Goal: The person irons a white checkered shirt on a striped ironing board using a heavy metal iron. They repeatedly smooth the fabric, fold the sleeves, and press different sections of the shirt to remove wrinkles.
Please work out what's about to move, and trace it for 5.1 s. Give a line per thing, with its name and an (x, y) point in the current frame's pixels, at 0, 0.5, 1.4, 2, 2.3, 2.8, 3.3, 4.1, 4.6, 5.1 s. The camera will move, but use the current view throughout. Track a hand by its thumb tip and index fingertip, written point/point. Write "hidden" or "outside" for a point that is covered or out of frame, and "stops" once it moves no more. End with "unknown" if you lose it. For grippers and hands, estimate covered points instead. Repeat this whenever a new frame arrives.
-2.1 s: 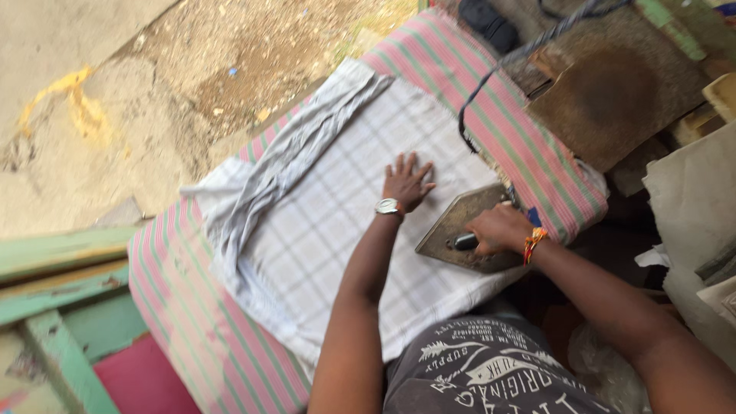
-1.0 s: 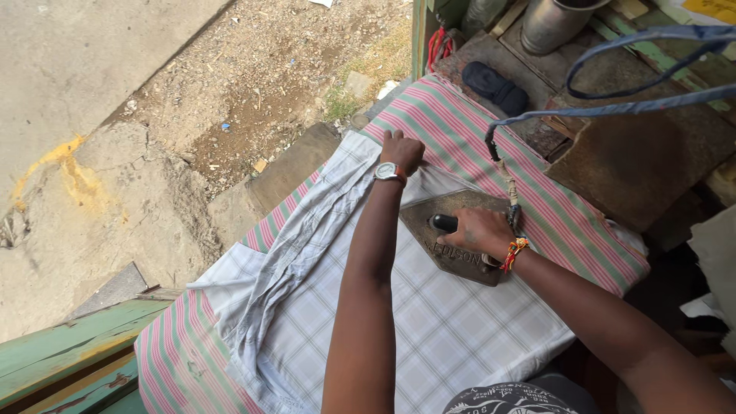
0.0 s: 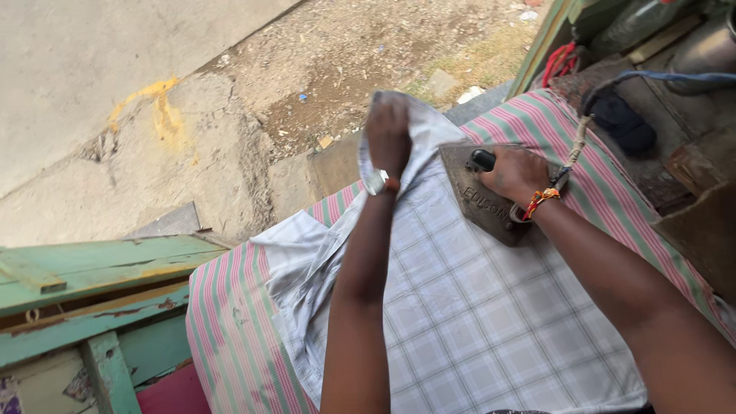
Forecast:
heavy metal iron: (497, 186) (457, 186) (347, 272) (334, 320) (355, 366) (413, 369) (387, 274) (490, 357) (463, 217) (493, 259)
white checkered shirt: (454, 287) (432, 289) (396, 323) (375, 407) (381, 381) (388, 388) (388, 388) (409, 349) (425, 340) (424, 359)
left hand: (397, 123)/(399, 101) (335, 238)/(324, 228) (305, 319)/(306, 308) outside outside outside outside (421, 330)/(398, 311) stops
right hand: (477, 176)/(491, 159) (451, 189)/(455, 175) (330, 268)/(325, 252) (308, 300)/(287, 271) (345, 354)/(336, 320) (419, 364)/(413, 328) (387, 252)/(358, 247) (501, 353)/(514, 310) (464, 189)/(454, 185) (511, 249)/(499, 200)

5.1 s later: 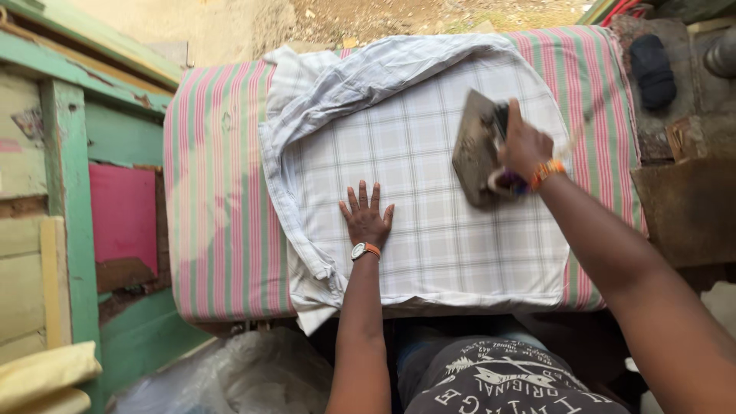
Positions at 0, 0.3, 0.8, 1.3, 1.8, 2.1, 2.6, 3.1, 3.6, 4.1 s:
heavy metal iron: (486, 153) (510, 236) (552, 167) (559, 124) (636, 193) (671, 208) hidden hidden hidden (706, 210)
white checkered shirt: (414, 178) (408, 177) (430, 175) (465, 191) (465, 191) (465, 191) (465, 191) (433, 178) (410, 187) (408, 170)
left hand: (392, 206)/(376, 184) (386, 206)/(371, 184) (387, 206)/(371, 183) (554, 270)/(555, 242) (477, 245)/(473, 250) (412, 249)/(408, 250) (287, 209)/(284, 214) (275, 202)/(275, 195) (290, 205)/(283, 208) (310, 199)/(302, 201)
right hand: (506, 147)/(516, 97) (520, 241)/(555, 204) (555, 152)/(575, 123) (548, 88)/(546, 60) (627, 166)/(622, 139) (656, 184)/(653, 157) (645, 255)/(653, 248) (529, 309)/(532, 317) (607, 244)/(592, 244) (529, 163)/(537, 169)

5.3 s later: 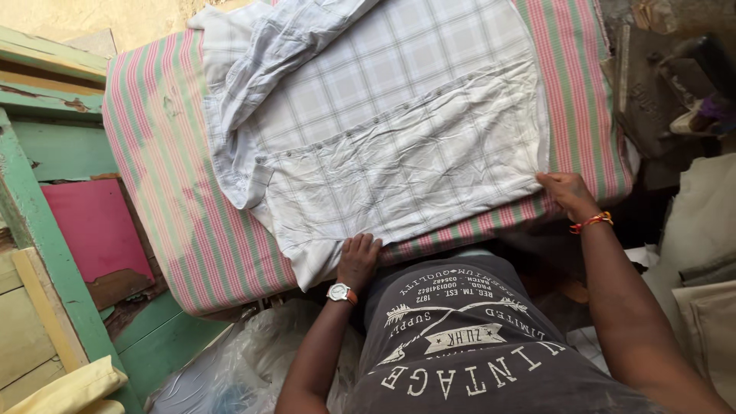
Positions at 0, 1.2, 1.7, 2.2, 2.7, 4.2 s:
white checkered shirt: (379, 127) (407, 127) (391, 124) (383, 123) (378, 111) (368, 132)
left hand: (377, 254)/(379, 240) (329, 250)/(327, 250) (294, 245)/(286, 247) (268, 177)/(255, 171) (362, 170)/(346, 150) (415, 204)/(404, 194)
right hand: (538, 174)/(540, 186) (378, 247)/(370, 214) (381, 237)/(373, 208) (360, 182)/(359, 149) (391, 183)/(384, 149) unknown

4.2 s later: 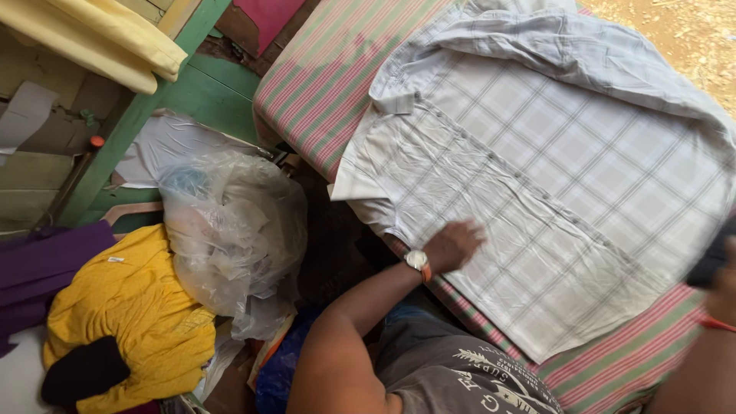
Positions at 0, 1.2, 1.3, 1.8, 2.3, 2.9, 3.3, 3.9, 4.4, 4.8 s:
white checkered shirt: (529, 178) (551, 180) (547, 182) (546, 189) (569, 199) (550, 202) (560, 204) (562, 191) stops
dark rolled cloth pad: hidden (473, 117) (482, 140) (693, 334) (542, 206) (638, 365) (472, 213) (649, 373) (688, 358) (607, 278)
left hand: (475, 252)/(480, 237) (442, 144)/(455, 124) (440, 148)/(460, 116) (445, 149)/(467, 115) (426, 175)/(453, 147) (410, 181)/(437, 150) (420, 233)/(454, 201) (440, 237)/(468, 199) (514, 232)/(526, 201) (528, 218)/(535, 190)

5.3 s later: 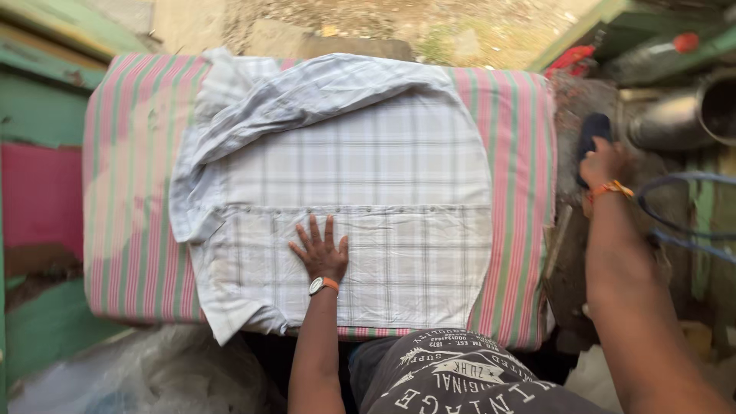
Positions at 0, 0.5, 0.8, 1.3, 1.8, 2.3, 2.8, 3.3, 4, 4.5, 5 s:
heavy metal iron: (573, 270) (586, 264) (532, 264) (311, 277) (215, 260) (211, 254) (211, 257) (203, 266) (231, 273) (290, 283) (287, 304)
white checkered shirt: (339, 195) (363, 183) (362, 190) (329, 200) (313, 194) (290, 204) (295, 205) (294, 202) (302, 216) (297, 209) (304, 231)
dark rolled cloth pad: (595, 138) (554, 185) stops
left hand: (346, 237)/(330, 215) (354, 230)/(336, 208) (354, 226)/(334, 205) (201, 274)/(187, 251) (200, 219)/(201, 216) (164, 220)/(171, 217) (208, 284)/(205, 303) (208, 303)/(209, 318) (260, 334)/(253, 331) (255, 321)/(250, 322) (227, 313)/(226, 312)
right hand: (584, 153)/(594, 136) (580, 254)/(607, 244) (516, 268)/(534, 259) (282, 289)/(304, 270) (179, 288)/(203, 266) (168, 268)/(199, 252) (179, 271)/(205, 251) (173, 295)/(194, 268) (220, 268)/(185, 269) (285, 281)/(255, 266) (274, 318)/(256, 288)

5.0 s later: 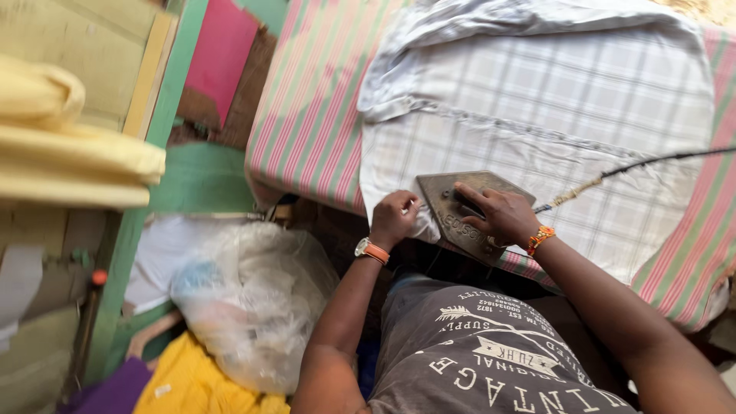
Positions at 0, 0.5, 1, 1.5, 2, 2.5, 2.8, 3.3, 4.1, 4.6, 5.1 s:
heavy metal iron: (474, 212) (468, 202) (474, 197) (536, 220) (565, 221) (614, 234) (651, 232) (635, 231) (647, 189) (672, 181) (687, 175)
white checkered shirt: (535, 132) (530, 120) (546, 122) (536, 125) (539, 115) (529, 110) (529, 110) (516, 111) (507, 106) (513, 123) (522, 113)
left hand: (420, 202)/(416, 201) (465, 202)/(468, 197) (467, 201)/(467, 196) (530, 232)/(529, 220) (553, 230)/(557, 222) (611, 246)/(613, 236) (595, 163)/(594, 155) (505, 192)/(516, 163) (544, 163)/(562, 139) (548, 164)/(565, 135) (514, 207)/(516, 179)
right hand: (468, 219)/(460, 183) (643, 253)/(637, 263) (605, 264)/(604, 282) (609, 264)/(607, 281) (610, 265)/(605, 273) (697, 259)/(690, 267) (650, 234)/(671, 220) (631, 223)/(659, 233) (669, 172)/(695, 182) (682, 163)/(707, 156) (685, 169)/outside

